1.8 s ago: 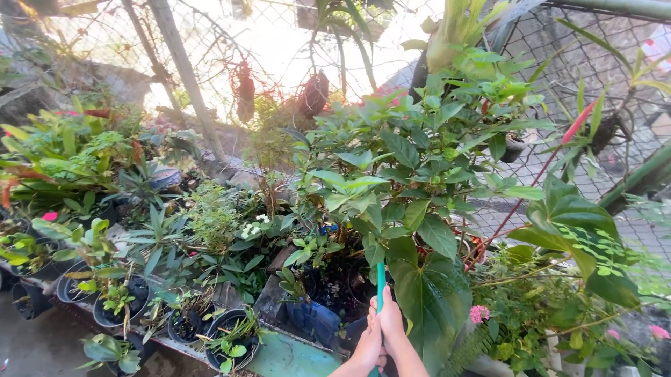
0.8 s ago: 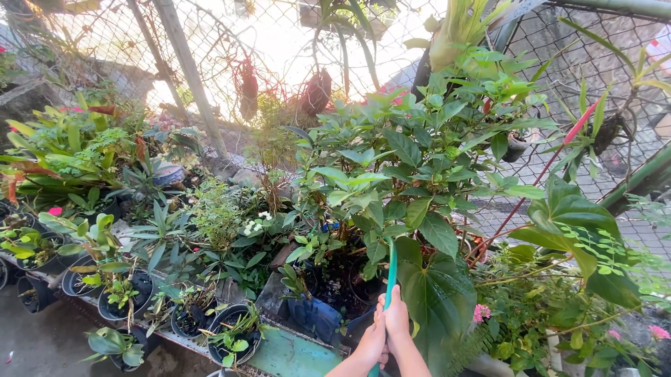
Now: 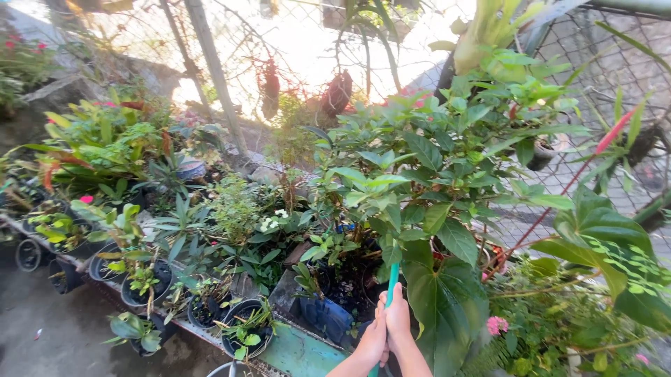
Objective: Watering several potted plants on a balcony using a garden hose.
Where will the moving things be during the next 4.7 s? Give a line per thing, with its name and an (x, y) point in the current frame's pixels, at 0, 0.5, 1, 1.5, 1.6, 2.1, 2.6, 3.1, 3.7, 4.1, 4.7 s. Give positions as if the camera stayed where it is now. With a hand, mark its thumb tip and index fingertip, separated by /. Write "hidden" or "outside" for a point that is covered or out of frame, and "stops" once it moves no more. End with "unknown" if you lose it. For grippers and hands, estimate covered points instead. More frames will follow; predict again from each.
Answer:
green garden hose: (393, 281) (392, 281) (388, 285) (382, 295) (382, 298) (368, 333) (365, 341) (360, 293) (350, 266) (345, 259) (333, 249)
left hand: (379, 308)/(397, 326) (384, 314)/(396, 321) (382, 320)/(394, 327) (376, 334)/(389, 337) (375, 339)/(383, 333) (359, 375)/(360, 356) outside/(351, 365) (349, 332)/(365, 344) (339, 304)/(354, 308) (330, 287)/(351, 308) (311, 277)/(320, 304)
right hand: (400, 283)/(384, 301) (400, 283)/(385, 302) (396, 289)/(383, 310) (390, 302)/(377, 324) (388, 307)/(375, 330) (374, 351)/outside (371, 361)/outside (367, 301)/(350, 325) (355, 274)/(341, 294) (349, 264)/(334, 283) (333, 254)/(319, 274)

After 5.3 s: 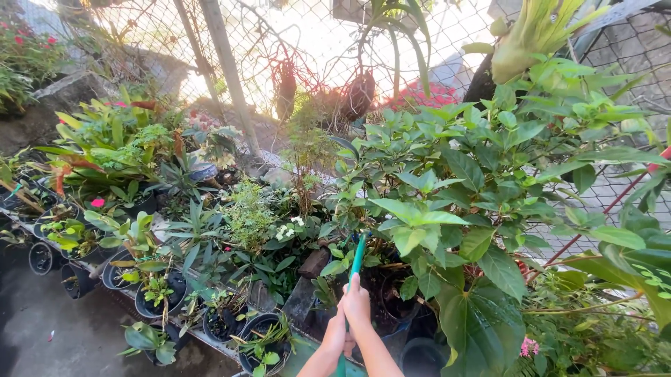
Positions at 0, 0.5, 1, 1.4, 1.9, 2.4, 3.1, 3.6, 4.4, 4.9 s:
green garden hose: (355, 267) (349, 316) outside outside outside outside outside outside outside outside
left hand: (340, 299)/(355, 327) (332, 365)/outside outside outside outside outside outside outside outside outside
right hand: (356, 274)/(343, 293) (352, 323)/(337, 346) outside outside outside outside outside outside outside outside

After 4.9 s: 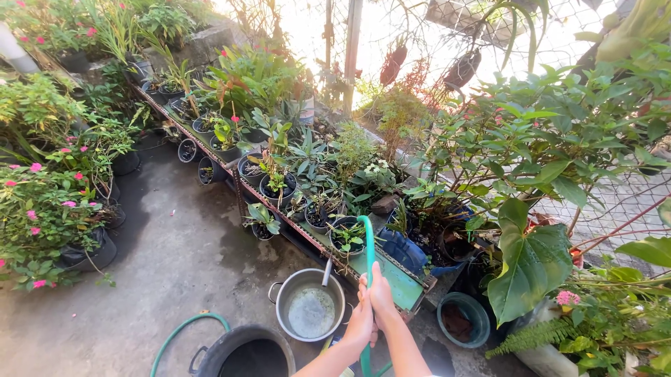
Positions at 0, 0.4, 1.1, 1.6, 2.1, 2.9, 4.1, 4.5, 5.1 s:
green garden hose: (370, 259) (368, 259) (363, 267) (362, 269) (366, 272) (364, 273) (370, 275) (374, 277) (380, 272)
left hand: (363, 290)/(380, 311) (363, 291)/(379, 312) (361, 301)/(377, 320) (362, 304)/(377, 322) (363, 308)/(378, 328) (361, 310)/(375, 327) (368, 310)/(383, 332) (370, 312)/(386, 326) (377, 307)/(393, 321)
right hand: (376, 262)/(364, 283) (373, 263)/(362, 284) (371, 271)/(361, 293) (369, 273)/(361, 297) (372, 277)/(362, 300) (371, 278)/(361, 300) (377, 279)/(368, 303) (381, 283)/(370, 305) (389, 277)/(377, 298)

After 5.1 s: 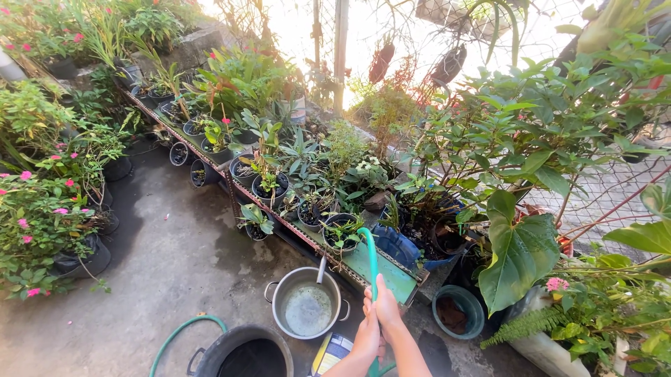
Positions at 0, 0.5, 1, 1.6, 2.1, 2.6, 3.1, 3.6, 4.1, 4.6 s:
green garden hose: (373, 269) (360, 265) (361, 259) (366, 255) (363, 251) (356, 249) (362, 252) (364, 264) (376, 295) (381, 331)
left hand: (370, 305)/(387, 318) (363, 299)/(380, 312) (362, 296)/(376, 301) (360, 289)/(376, 301) (361, 285)/(374, 302) (356, 281)/(368, 304) (359, 286)/(370, 305) (362, 298)/(378, 313) (373, 334)/(379, 331) (390, 345)/(380, 363)
right hand: (381, 274)/(370, 295) (366, 267)/(360, 291) (367, 262)/(360, 286) (371, 259)/(361, 279) (370, 256)/(359, 276) (363, 251)/(355, 273) (367, 257)/(358, 278) (371, 268)/(361, 290) (381, 303)/(368, 326) (385, 344)/(371, 366)

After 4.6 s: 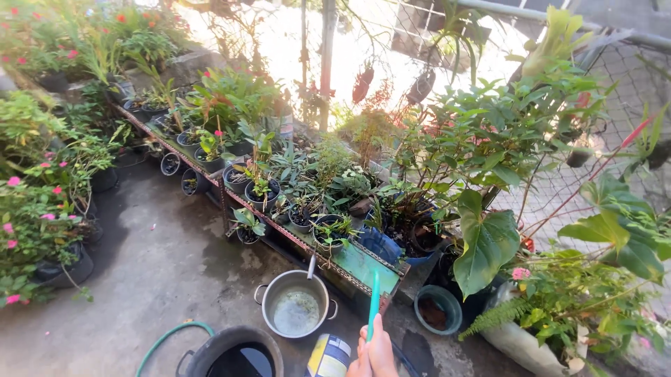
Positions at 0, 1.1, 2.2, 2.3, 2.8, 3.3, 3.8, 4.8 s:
green garden hose: (374, 307) (282, 313) (207, 222) (217, 224) (197, 205) (194, 189) (225, 212) (229, 221)
left hand: (382, 322)/(373, 339) (264, 357)/(276, 338) (185, 243)/(192, 274) (195, 245)/(211, 271) (152, 213)/(171, 215) (166, 204)/(175, 228) (206, 233)/(218, 240) (211, 240)/(220, 245)
right hand: (379, 315)/(366, 335) (283, 319)/(264, 345) (204, 224)/(183, 236) (211, 225)/(191, 237) (200, 213)/(180, 220) (194, 193)/(177, 201) (221, 213)/(203, 222) (229, 223)/(212, 233)

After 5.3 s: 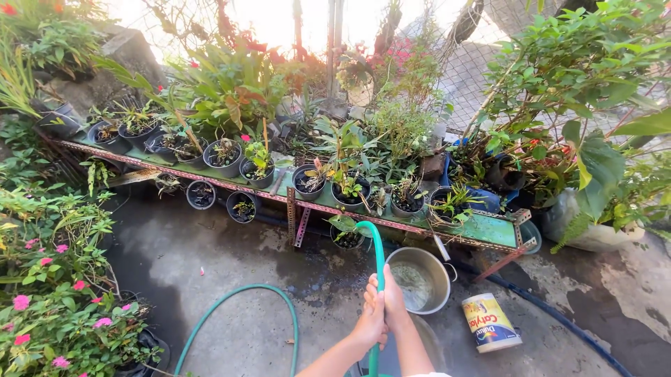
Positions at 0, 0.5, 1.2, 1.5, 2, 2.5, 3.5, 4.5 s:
left hand: (380, 293)/(383, 300) (383, 292)/(389, 305) (382, 287)/(387, 302) (377, 285)/(382, 295) (375, 285)/(379, 294) (374, 285)/(379, 286) (378, 284)/(381, 291) (377, 290)/(382, 302)

